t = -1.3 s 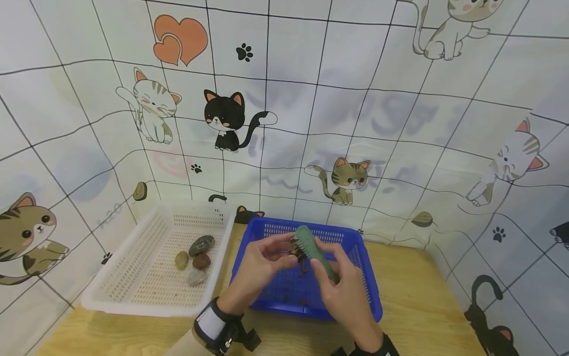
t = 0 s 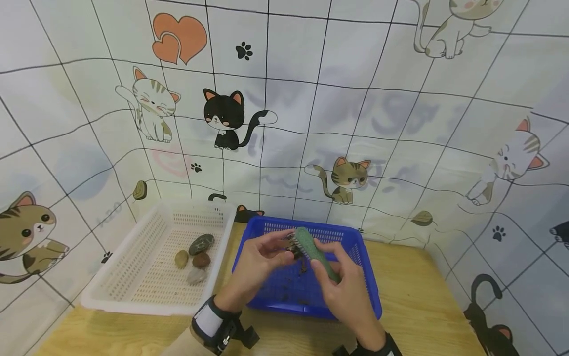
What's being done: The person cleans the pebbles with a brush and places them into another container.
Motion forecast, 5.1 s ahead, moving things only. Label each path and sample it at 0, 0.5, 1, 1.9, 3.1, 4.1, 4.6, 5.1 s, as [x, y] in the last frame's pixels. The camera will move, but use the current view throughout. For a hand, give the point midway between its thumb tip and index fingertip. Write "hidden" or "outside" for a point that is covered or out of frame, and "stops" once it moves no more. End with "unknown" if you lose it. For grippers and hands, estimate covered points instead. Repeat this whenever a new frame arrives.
dark striped pebble: [295, 249] [297, 253] [291, 245] [286, 237] [294, 247] [284, 242] [285, 246] [288, 247]
left hand: [297, 243] [299, 246] [295, 241] [290, 232] [297, 242] [293, 239] [296, 243] [297, 244]
right hand: [314, 254] [312, 253] [311, 253] [320, 247] [312, 254] [325, 248] [313, 254] [314, 252]

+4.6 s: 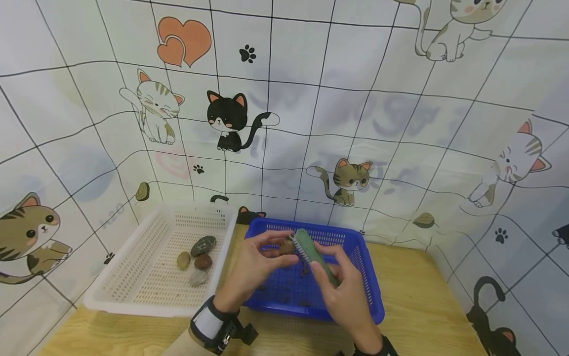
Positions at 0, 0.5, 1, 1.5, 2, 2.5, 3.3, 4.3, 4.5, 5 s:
dark striped pebble: [287, 248] [290, 249] [288, 245] [291, 250] [290, 247] [288, 250] [290, 248] [290, 254] [294, 256] [295, 259]
left hand: [298, 245] [299, 246] [298, 244] [297, 246] [297, 244] [299, 248] [299, 246] [301, 253] [302, 253] [305, 258]

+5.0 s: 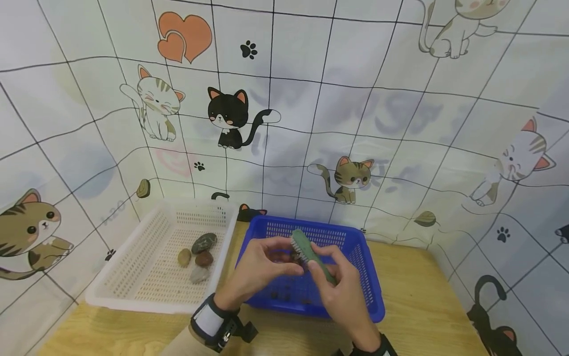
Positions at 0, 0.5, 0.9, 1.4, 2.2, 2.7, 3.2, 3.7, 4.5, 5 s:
dark striped pebble: [296, 257] [290, 254] [290, 252] [291, 252] [289, 252] [290, 253] [284, 246] [284, 243] [285, 252] [283, 244]
left hand: [305, 256] [305, 253] [301, 249] [300, 251] [299, 251] [297, 249] [293, 244] stops

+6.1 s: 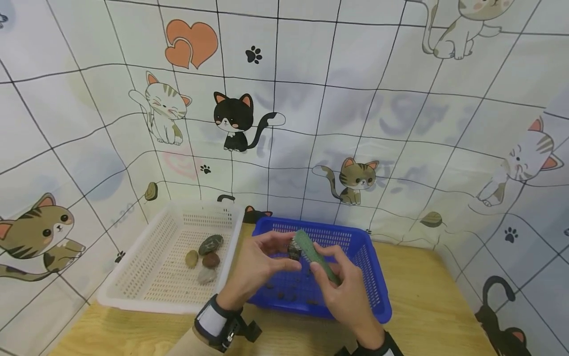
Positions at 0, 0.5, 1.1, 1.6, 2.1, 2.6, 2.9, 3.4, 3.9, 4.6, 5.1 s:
green scrub brush: [315, 255] [317, 256] [314, 253] [309, 258] [310, 262] [314, 260] [312, 254] [328, 266] [324, 263] [338, 264] [345, 265]
dark striped pebble: [294, 251] [297, 254] [298, 253] [294, 252] [292, 245] [295, 252] [297, 256] [294, 244] [287, 248] [225, 239] [196, 231]
left hand: [302, 250] [304, 254] [303, 250] [302, 247] [301, 243] [303, 247] [302, 251] [299, 241] [290, 243] [233, 236] [202, 228]
right hand: [314, 258] [316, 257] [314, 255] [309, 259] [311, 263] [316, 262] [314, 257] [329, 266] [326, 262] [340, 263] [348, 264]

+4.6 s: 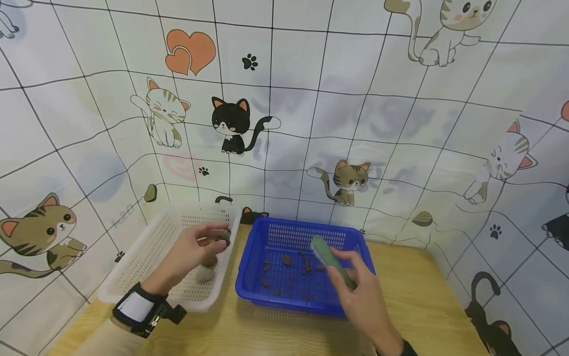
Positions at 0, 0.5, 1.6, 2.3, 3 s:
dark striped pebble: [222, 237] [194, 230] [177, 252] [178, 254] hidden
left hand: [230, 235] [200, 228] [181, 249] [200, 234] [219, 244]
right hand: [333, 260] [340, 261] [341, 266] [346, 262] [344, 261]

